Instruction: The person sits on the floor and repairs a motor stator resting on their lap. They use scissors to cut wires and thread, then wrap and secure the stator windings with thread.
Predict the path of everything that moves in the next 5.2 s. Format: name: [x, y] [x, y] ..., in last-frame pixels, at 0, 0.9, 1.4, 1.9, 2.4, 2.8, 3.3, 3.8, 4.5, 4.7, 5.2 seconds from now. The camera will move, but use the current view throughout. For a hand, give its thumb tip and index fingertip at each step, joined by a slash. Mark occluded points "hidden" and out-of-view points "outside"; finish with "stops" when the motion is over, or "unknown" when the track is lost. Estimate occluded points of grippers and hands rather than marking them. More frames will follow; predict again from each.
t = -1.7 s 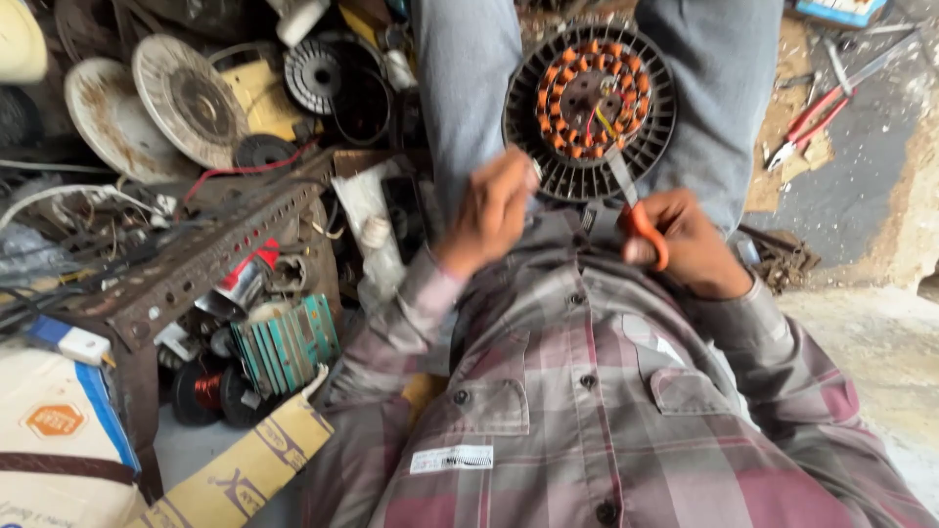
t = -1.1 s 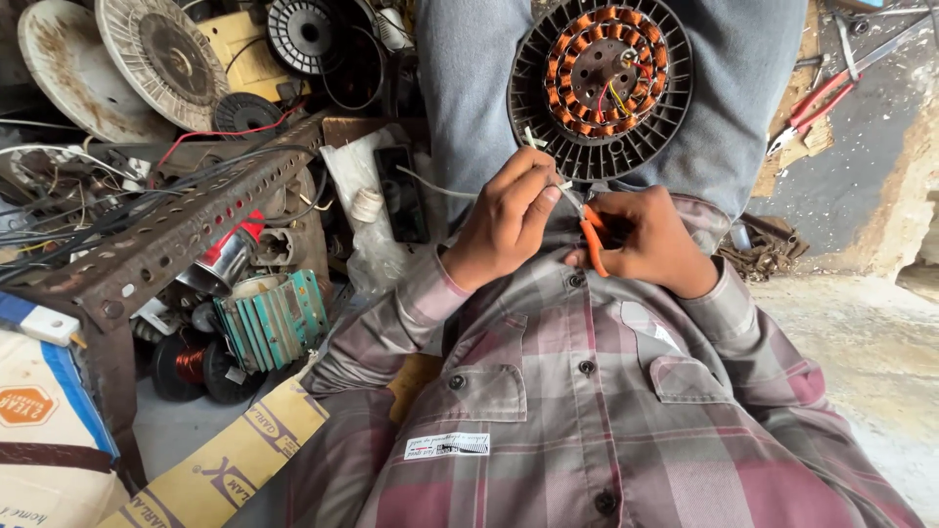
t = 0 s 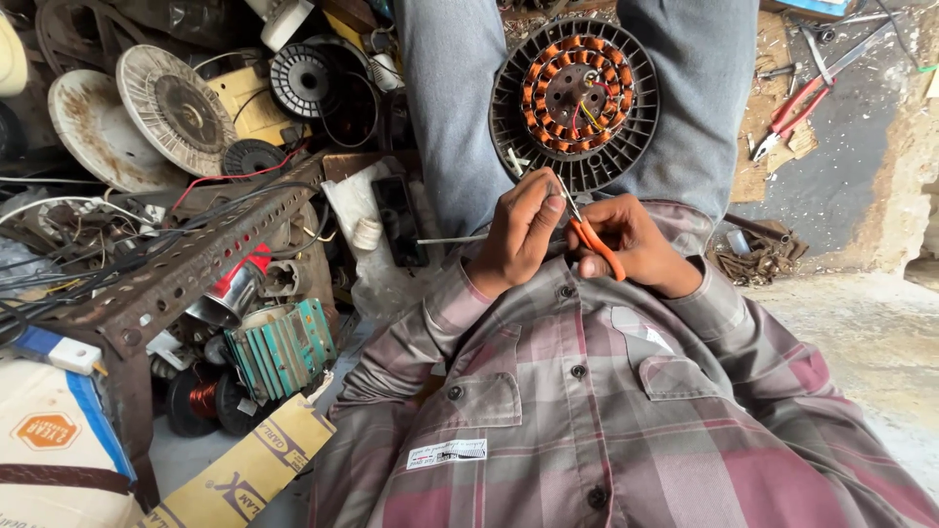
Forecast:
orange-handled scissors: [582, 229] [663, 135] [646, 149] [669, 145] stops
motor stator with copper windings: [577, 94] [577, 94] [577, 94] [577, 94] [579, 98] [576, 96] [585, 92] [588, 93] [592, 76] [599, 76] [597, 86]
long white insulation sleeve: [462, 239] [446, 217] [446, 217] [446, 217] hidden hidden hidden hidden hidden hidden hidden
short white sleeve piece: [562, 186] [514, 165] [547, 166] [599, 195] [634, 161] [639, 151] [642, 144] [648, 143] [654, 114] [649, 99] [655, 116]
left hand: [555, 194]/[554, 209] [515, 161]/[518, 142] [546, 171]/[541, 157] [599, 203]/[595, 150] [581, 141]/[593, 123] [592, 130]/[582, 132] [597, 127]/[599, 125] [607, 119]/[607, 121] [608, 91]/[606, 62] [611, 87]/[620, 55] [605, 99]/[622, 65]
right hand: [581, 272]/[580, 253] [656, 148]/[690, 135] [639, 170]/[668, 161] [598, 199]/[600, 195] [622, 166]/[632, 153] [620, 153]/[626, 147] [624, 146]/[628, 138] [625, 141]/[633, 137] [628, 114]/[637, 110] [625, 100]/[636, 98] [630, 113]/[643, 112]

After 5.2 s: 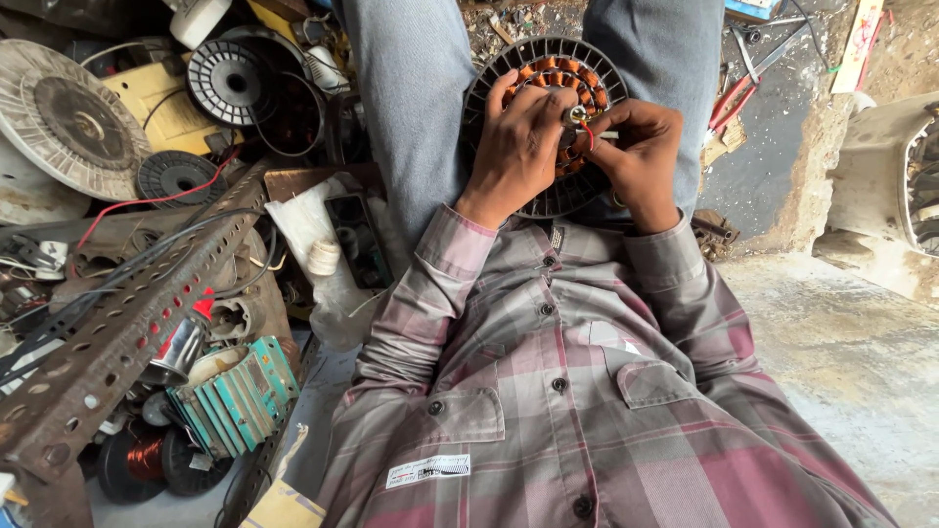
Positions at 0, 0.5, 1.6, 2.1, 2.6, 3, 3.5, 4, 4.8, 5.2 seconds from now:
short white sleeve piece: [605, 135] [599, 123] hidden hidden hidden hidden [591, 149] [594, 160] hidden hidden
left hand: [557, 119]/[574, 89] [562, 120]/[574, 93] [577, 146]/[595, 125] [578, 151]/[584, 141] [580, 149]/[585, 143] [578, 146]/[588, 144] [573, 148]/[575, 143] [582, 160]/[585, 155] [591, 156]/[591, 149] [588, 161]/[596, 153]
right hand: [581, 132]/[594, 132] [603, 135]/[609, 124] [587, 150]/[592, 153] [619, 155]/[621, 125] [641, 135]/[639, 131] [603, 155]/[608, 148] [599, 159]/[600, 137] [603, 165]/[609, 159] [617, 165]/[613, 162] [608, 167]/[605, 158]

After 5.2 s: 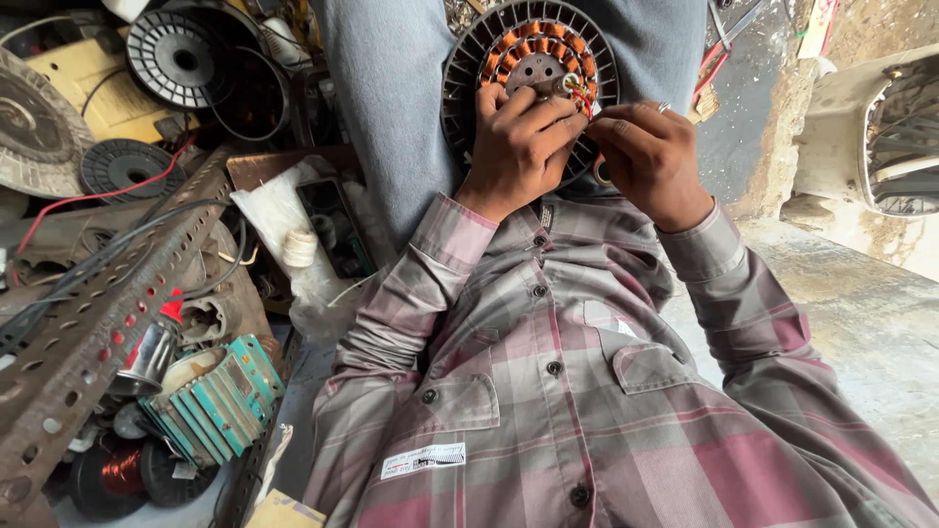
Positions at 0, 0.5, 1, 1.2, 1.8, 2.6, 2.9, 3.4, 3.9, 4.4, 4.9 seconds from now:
right hand: [594, 135]/[591, 126] [599, 134]/[600, 129] [590, 132]/[587, 134] [596, 131]/[590, 127] [584, 148]/[574, 151] [584, 157]/[592, 145] [599, 163]/[608, 141] [591, 162]/[601, 151] [583, 156]/[588, 152] [584, 137]/[582, 159] [588, 141]/[581, 160]

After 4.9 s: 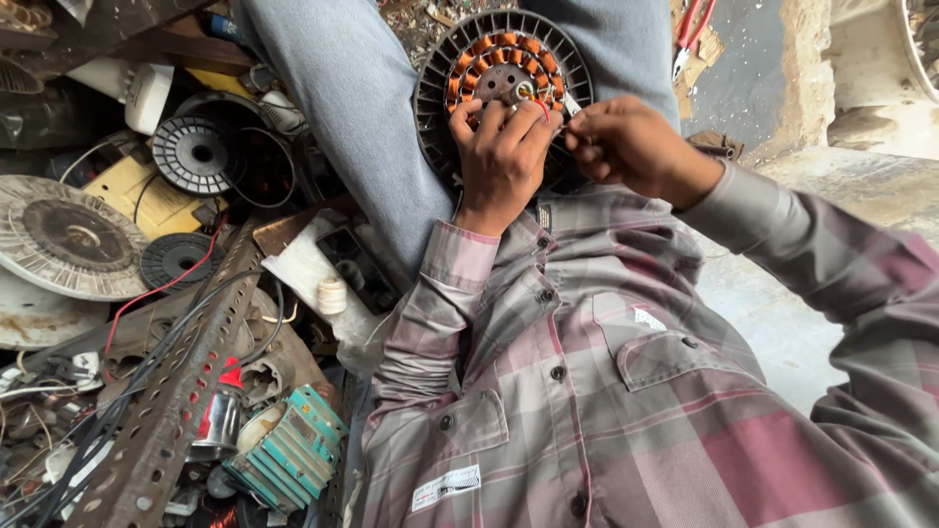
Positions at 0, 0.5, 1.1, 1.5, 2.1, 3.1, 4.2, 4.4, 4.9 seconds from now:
motor stator with copper windings: [505, 89] [495, 94] [482, 101] [477, 101] [469, 103] [472, 101] [474, 104] [480, 99] [492, 90]
left hand: [545, 124]/[555, 112] [535, 128]/[542, 118] [517, 138]/[515, 106] [491, 133]/[499, 116] [482, 138]/[496, 120] [471, 134]/[466, 127] [457, 143]/[447, 129] [475, 141]/[464, 119] [409, 138]/[403, 128]
right hand: [572, 122]/[570, 141] [564, 127]/[558, 146] [526, 132]/[525, 127] [527, 133]/[524, 122] [514, 140]/[516, 130] [490, 144]/[497, 127] [525, 134]/[509, 118] [527, 130]/[514, 115] [569, 102]/[559, 97]

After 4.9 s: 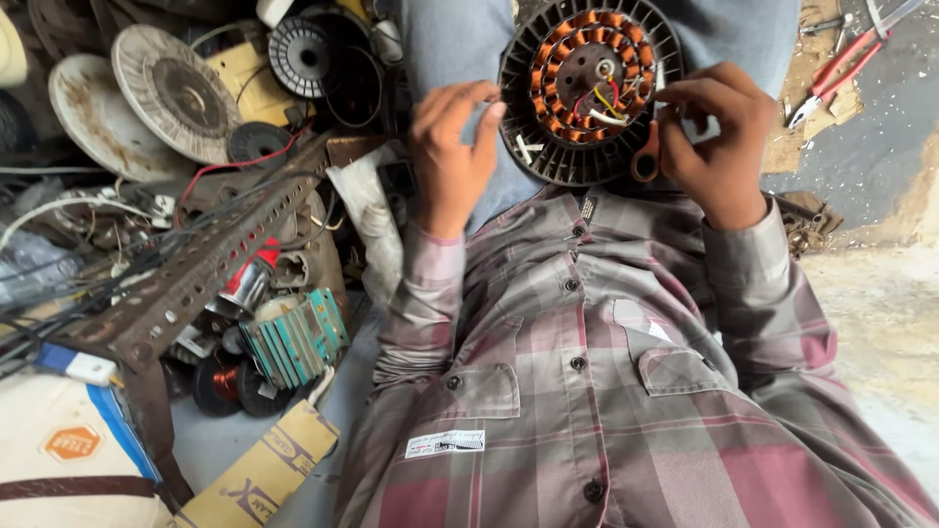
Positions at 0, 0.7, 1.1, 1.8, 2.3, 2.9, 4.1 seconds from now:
motor stator with copper windings: [593, 76] [593, 76] [593, 76] [626, 60] [602, 74] stops
short white sleeve piece: [525, 148] [539, 138] [643, 159] [720, 101] [678, 108] [660, 106] [636, 80]
left hand: [497, 101]/[495, 89] [524, 130]/[530, 124] [620, 163]/[608, 149] [656, 76]/[654, 72] [621, 100]/[621, 100] [622, 92]/[621, 94] [599, 78]/[598, 87]
right hand: [671, 110]/[662, 102] [680, 133]/[678, 129] [641, 162]/[645, 149] [713, 105]/[723, 94] [667, 106]/[668, 104] [653, 109]/[659, 102] [623, 89]/[634, 77]

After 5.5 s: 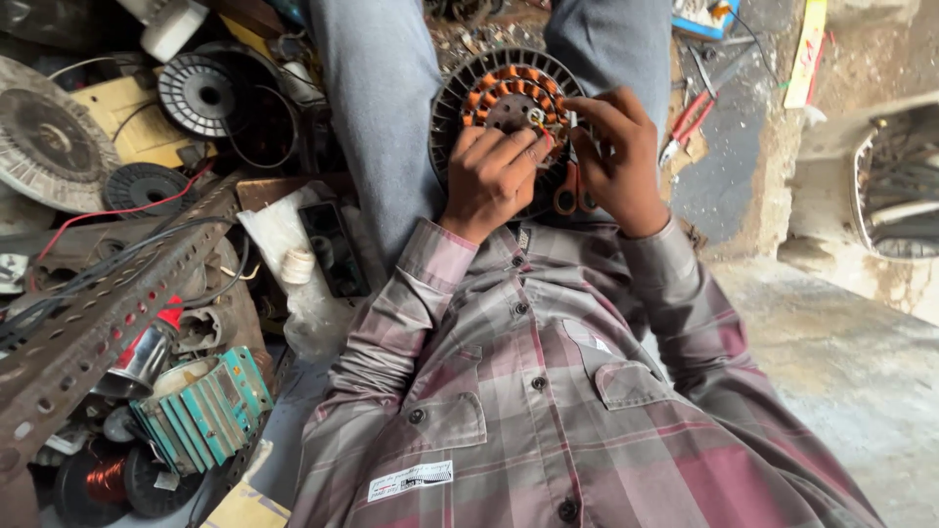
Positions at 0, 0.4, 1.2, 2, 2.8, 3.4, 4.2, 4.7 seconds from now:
motor stator with copper windings: [515, 117] [520, 116] [526, 113] [532, 109] [536, 106] [536, 101] [545, 103] [554, 104]
short white sleeve piece: [572, 119] [580, 135] hidden [616, 156] [617, 155] [616, 175] hidden hidden
left hand: [534, 149]/[545, 140] [545, 150]/[548, 141] [557, 143]/[563, 131] [558, 143]/[569, 128] [567, 134]/[574, 128] [562, 134]/[573, 119] [572, 131]/[583, 120] [584, 135]/[593, 124]
right hand: [578, 134]/[570, 109] [570, 140]/[568, 127] [587, 144]/[591, 142] [596, 139]/[591, 127] [597, 130]/[600, 124] [581, 157]/[582, 149] [598, 142]/[598, 132] [614, 157]/[619, 127]

